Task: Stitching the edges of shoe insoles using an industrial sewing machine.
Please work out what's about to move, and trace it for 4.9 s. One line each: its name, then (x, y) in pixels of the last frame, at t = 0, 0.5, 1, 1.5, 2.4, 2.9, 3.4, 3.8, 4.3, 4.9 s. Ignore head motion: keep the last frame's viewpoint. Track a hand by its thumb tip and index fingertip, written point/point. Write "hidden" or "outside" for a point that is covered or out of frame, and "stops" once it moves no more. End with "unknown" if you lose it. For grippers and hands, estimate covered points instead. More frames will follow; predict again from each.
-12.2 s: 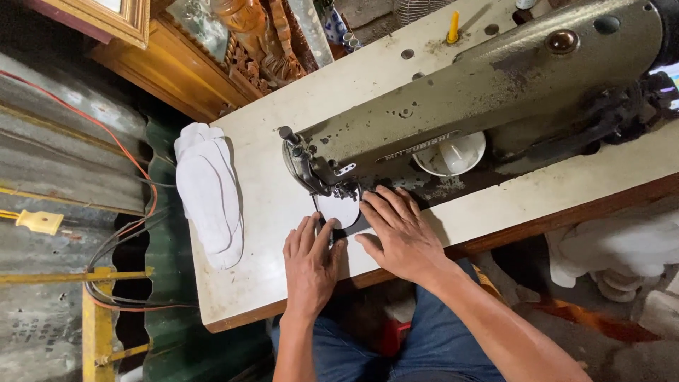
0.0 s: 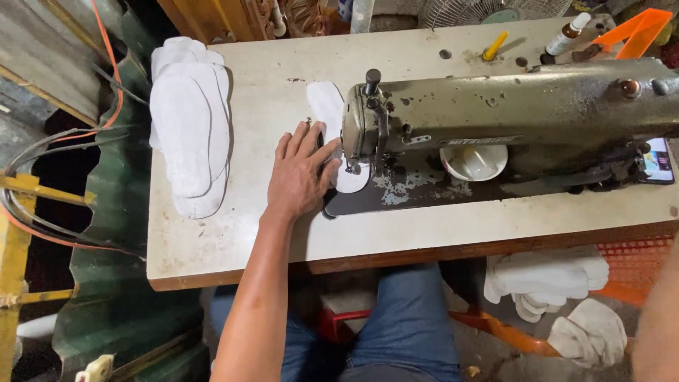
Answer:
white fabric insole: (335, 133) (334, 128) (336, 128) (331, 128) (314, 142) (312, 167) (316, 172) (317, 178) (324, 190) (331, 205)
left hand: (340, 161)/(339, 143) (337, 161)/(340, 142) (336, 160)/(341, 139) (342, 164)/(337, 144) (342, 174)/(330, 163) (345, 189)/(328, 170) (343, 197)/(323, 171) (318, 214)/(294, 186) (310, 232)/(290, 215) (326, 277)/(312, 253)

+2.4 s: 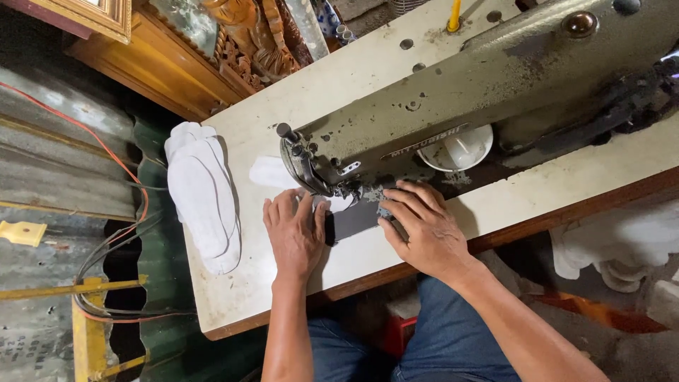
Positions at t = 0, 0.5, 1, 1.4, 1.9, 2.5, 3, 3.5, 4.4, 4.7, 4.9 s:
white fabric insole: (292, 184) (296, 208) (301, 211) (305, 216) (310, 226) (321, 238) (331, 237) (333, 241) (334, 234) stops
left hand: (326, 205)/(315, 196) (332, 219)/(314, 204) (331, 227)/(309, 207) (314, 249)/(287, 228) (306, 269)/(284, 259) (332, 308)/(313, 289) (334, 309)/(332, 294) (364, 305)/(357, 298) (379, 296)/(352, 260) stops
right hand: (379, 219)/(382, 204) (381, 220)/(383, 207) (384, 220)/(384, 208) (385, 223)/(384, 205) (384, 224)/(383, 206) (382, 227)/(380, 208) (380, 227)/(377, 209) (373, 230)/(372, 212) stops

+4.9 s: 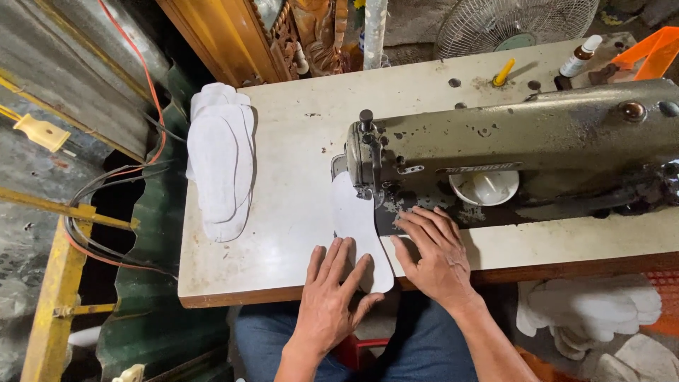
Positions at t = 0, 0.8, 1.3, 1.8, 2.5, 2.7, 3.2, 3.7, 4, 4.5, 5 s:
white fabric insole: (356, 226) (358, 220) (357, 217) (355, 214) (353, 207) (354, 207) (353, 204) (351, 200) (352, 201) (346, 197) (345, 192)
left hand: (382, 295)/(367, 256) (377, 287)/(368, 246) (376, 281)/(366, 241) (374, 276)/(366, 237) (372, 269)/(364, 230) (373, 268)/(364, 231) (371, 263)/(362, 226) (369, 257)/(361, 224) (367, 292)/(367, 286) unknown
right hand: (395, 238)/(396, 222) (395, 239)/(396, 223) (394, 241)/(395, 223) (394, 241)/(395, 223) (394, 241)/(395, 224) (393, 242)/(395, 224) (392, 246)/(391, 225) (384, 255)/(383, 233) (384, 253)/(381, 235) (372, 250)/(378, 234) (366, 245)/(375, 232)

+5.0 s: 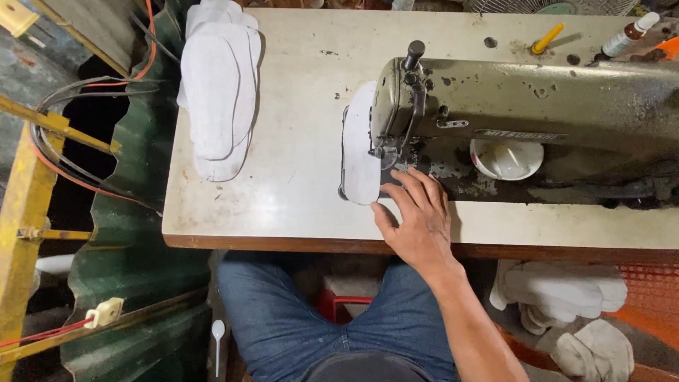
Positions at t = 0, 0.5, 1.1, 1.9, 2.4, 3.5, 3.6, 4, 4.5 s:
white fabric insole: (359, 143) (359, 142) (363, 145) (370, 156) (373, 157) (369, 158) (371, 157) (368, 154) (357, 115)
left hand: outside (339, 245)/(344, 262) (370, 200)/(359, 162) (371, 195)/(355, 153) (374, 193)/(355, 152) (367, 187)/(364, 141) (367, 185)/(365, 142) (372, 183)/(359, 147) (372, 179)/(363, 137)
right hand: (374, 203)/(384, 191) (372, 202)/(384, 190) (377, 195)/(388, 187) (386, 197)/(392, 187) (388, 199)/(390, 187) (388, 200)/(389, 182) (388, 199)/(390, 183) (384, 197)/(388, 179) (377, 200)/(383, 180)

